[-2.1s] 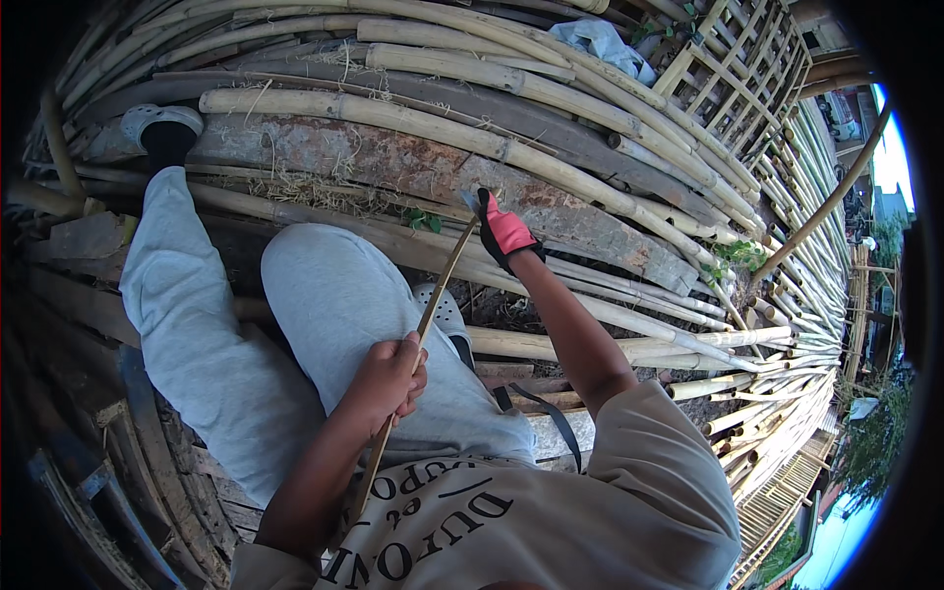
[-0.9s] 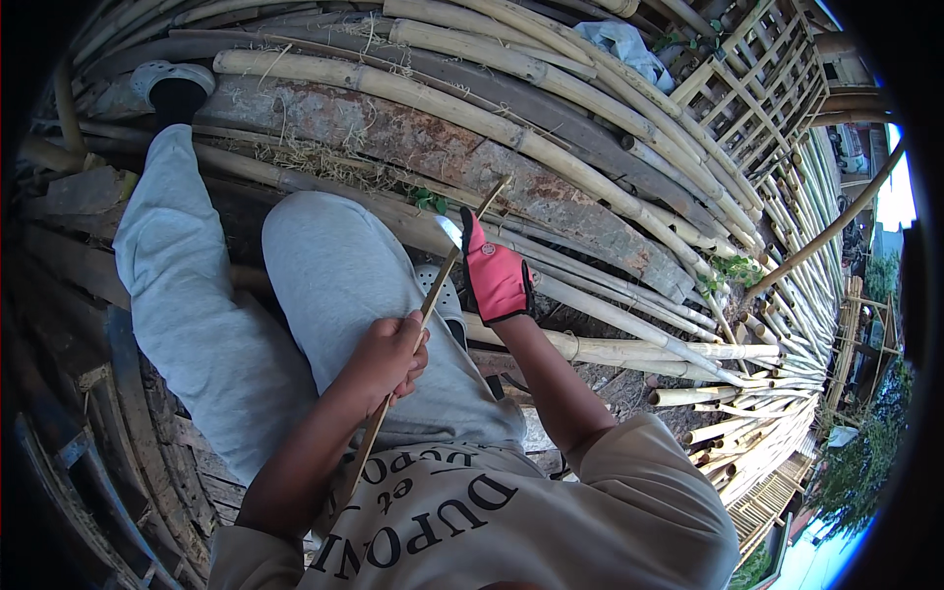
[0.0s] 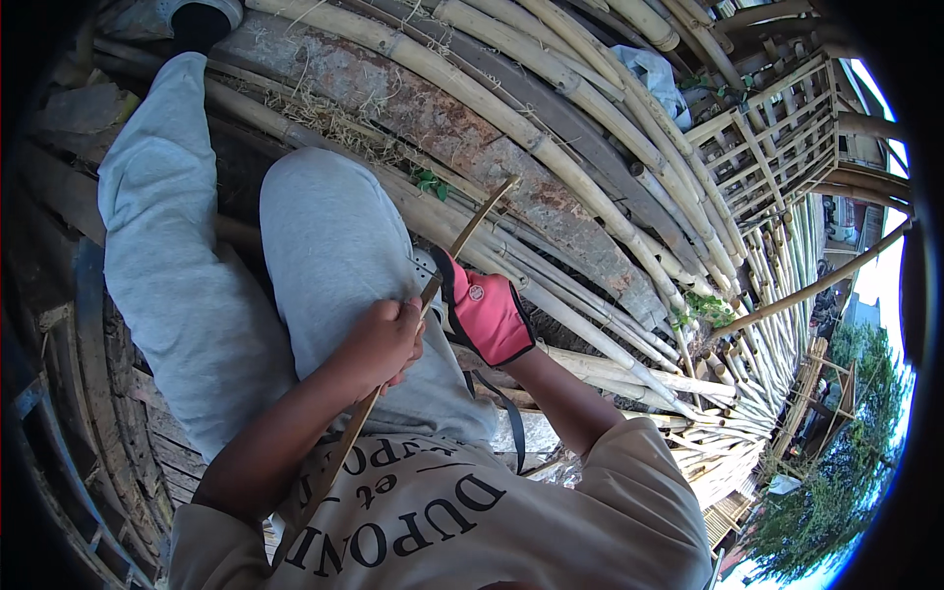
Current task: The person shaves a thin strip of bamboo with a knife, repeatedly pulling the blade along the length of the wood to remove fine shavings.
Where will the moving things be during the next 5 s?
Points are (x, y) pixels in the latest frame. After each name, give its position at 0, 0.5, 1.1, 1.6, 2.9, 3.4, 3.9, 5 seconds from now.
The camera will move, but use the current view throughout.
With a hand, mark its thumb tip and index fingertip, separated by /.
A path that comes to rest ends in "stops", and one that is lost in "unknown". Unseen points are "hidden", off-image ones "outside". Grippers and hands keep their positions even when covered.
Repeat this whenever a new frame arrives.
thin bamboo strip: (419, 310) (420, 316) (408, 304) (411, 306) (416, 307) (420, 292) (227, 251) (228, 233)
small knife: (429, 264) hidden hidden hidden (505, 194) (504, 177) (435, 141) (582, 101)
left hand: (418, 295)/(416, 332) (422, 301)/(420, 339) (407, 292)/(412, 327) (410, 293)/(414, 327) (415, 295)/(415, 331) (413, 277)/(419, 313) (224, 221)/(240, 253) (321, 211)/(326, 147)
right hand: (450, 289)/(439, 252) (465, 264)/(458, 230) (463, 244)/(458, 210) (480, 207)/(484, 223) (504, 184)/(505, 207) (507, 180)/(500, 171) (409, 139)/(400, 152) (541, 79)/(504, 136)

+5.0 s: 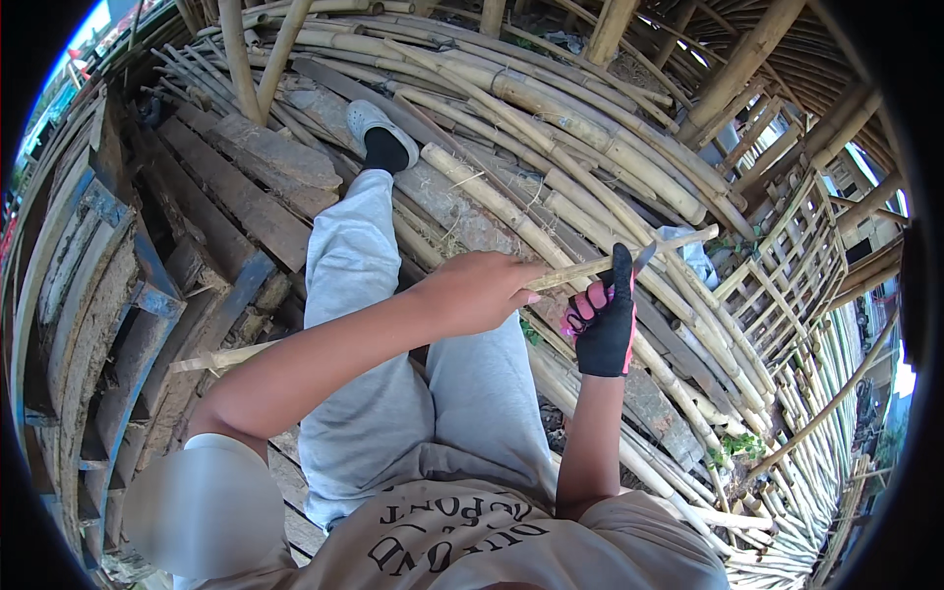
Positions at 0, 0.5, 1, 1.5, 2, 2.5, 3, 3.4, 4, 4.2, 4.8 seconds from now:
thin bamboo strip: (457, 298) (528, 313) (523, 308) (529, 358) (505, 380) (506, 382) (510, 386) (512, 386) (510, 384) stops
small knife: (640, 263) (672, 273) (675, 290) (590, 299) (540, 337) (519, 349) (515, 370) (506, 358) (549, 329) (527, 340) (549, 322)
left hand: (526, 299)/(527, 271) (529, 314)/(519, 336) (524, 305)/(522, 329) (546, 357)/(529, 374) (513, 375)/(503, 395) (512, 369)/(509, 394) (509, 377)/(503, 398) (510, 379)/(507, 399) (511, 376)/(508, 397) stops
right hand: (624, 254)/(609, 279) (665, 280)/(636, 273) (664, 293)/(637, 290) (592, 335)/(585, 300) (543, 358)/(535, 340) (538, 354)/(531, 374) (525, 364)/(527, 377) (530, 357)/(536, 370) (550, 336)/(552, 350) (545, 340)/(543, 352) (545, 336)/(551, 348)

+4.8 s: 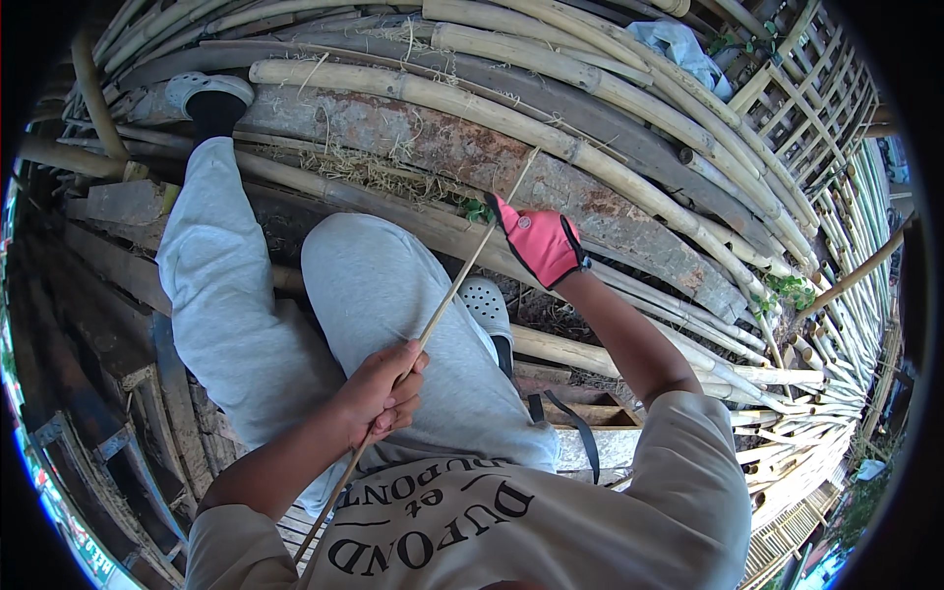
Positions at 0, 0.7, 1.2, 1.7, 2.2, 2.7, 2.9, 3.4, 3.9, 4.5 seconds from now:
small knife: (488, 206) (442, 255) (451, 240) (492, 187) (521, 156) (456, 258) (439, 269) (478, 227) (474, 226) (533, 171)
right hand: (483, 234)/(506, 237) (448, 261)/(475, 269) (457, 248)/(489, 257) (499, 196)/(520, 202) (527, 153)/(542, 158) (478, 232)/(504, 258) (472, 230)/(500, 258) (492, 216)/(516, 246) (491, 209)/(513, 237) (537, 166)/(546, 196)

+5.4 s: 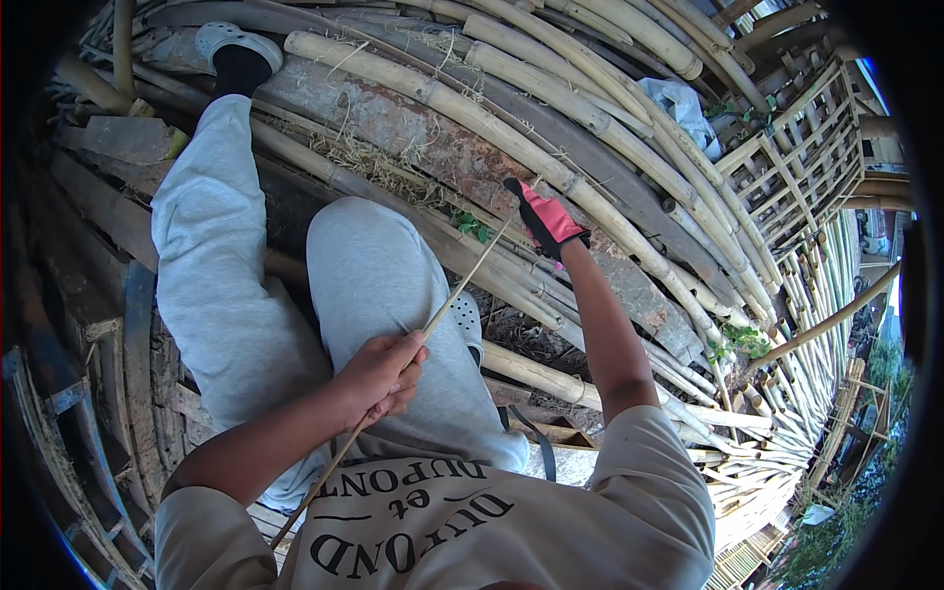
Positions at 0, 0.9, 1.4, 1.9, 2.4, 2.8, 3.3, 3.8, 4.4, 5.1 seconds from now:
thin bamboo strip: (422, 336) (418, 352) (419, 350) (420, 350) (419, 351) (416, 351) (414, 352) stops
small knife: (513, 189) (515, 219) (513, 203) (517, 200) (511, 200) (513, 194) (495, 194) (488, 189) (498, 199) (500, 216)
left hand: (417, 330)/(418, 360) (417, 348)/(413, 377) (416, 346)/(415, 375) (417, 348)/(416, 377) (416, 346)/(414, 376) (416, 348)/(411, 377) (411, 350)/(408, 378) (410, 350)/(406, 382) (411, 348)/(408, 378) (411, 355)/(405, 388)
right hand: (516, 195)/(519, 206) (521, 207)/(537, 237) (527, 190)/(527, 234) (528, 192)/(523, 228) (516, 195)/(517, 226) (514, 203)/(516, 210) (506, 179)/(510, 219) (500, 176)/(503, 216) (501, 205)/(507, 182) (508, 203)/(510, 242)

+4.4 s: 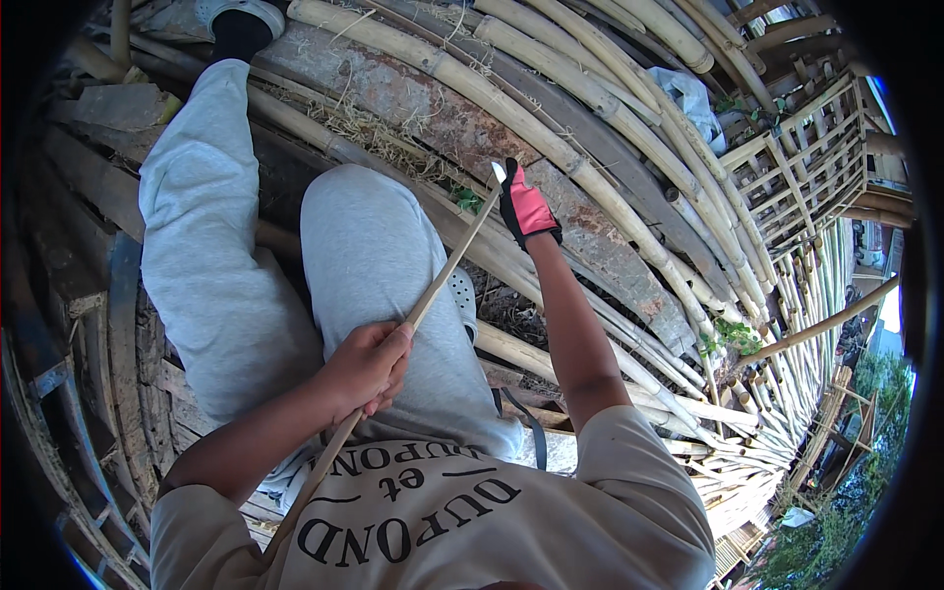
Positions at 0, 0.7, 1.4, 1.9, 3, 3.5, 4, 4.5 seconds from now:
right hand: (503, 182)/(509, 159) (510, 180)/(510, 221) (505, 180)/(510, 197) (504, 175)/(494, 207) (502, 176)/(507, 223) (478, 243)/(474, 198) (453, 278)/(444, 235) (462, 300)/(446, 240)

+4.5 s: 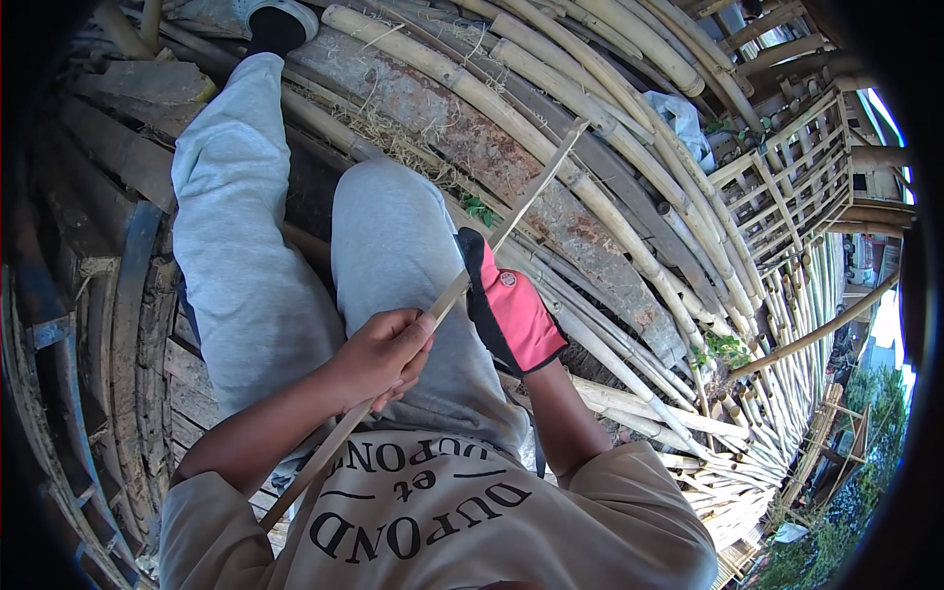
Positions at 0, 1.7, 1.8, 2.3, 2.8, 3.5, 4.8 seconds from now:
thin bamboo strip: (431, 319) (380, 230) (381, 223) (385, 199) (378, 108) (403, 256) (393, 320)
small knife: hidden hidden hidden (629, 115) (579, 120) (582, 174) (475, 206)
left hand: (429, 312)/(424, 347) (384, 207)/(379, 256) (378, 200)/(379, 246) (385, 182)/(388, 215) (442, 76)/(427, 91) (416, 235)/(416, 267) (397, 304)/(399, 335)
right hand: (478, 285)/(467, 228) (630, 170)/(557, 247) (803, 299)/(684, 278) (626, 111)/(597, 132) (569, 119)/(524, 141) (566, 181)/(555, 193) (474, 217)/(475, 215)

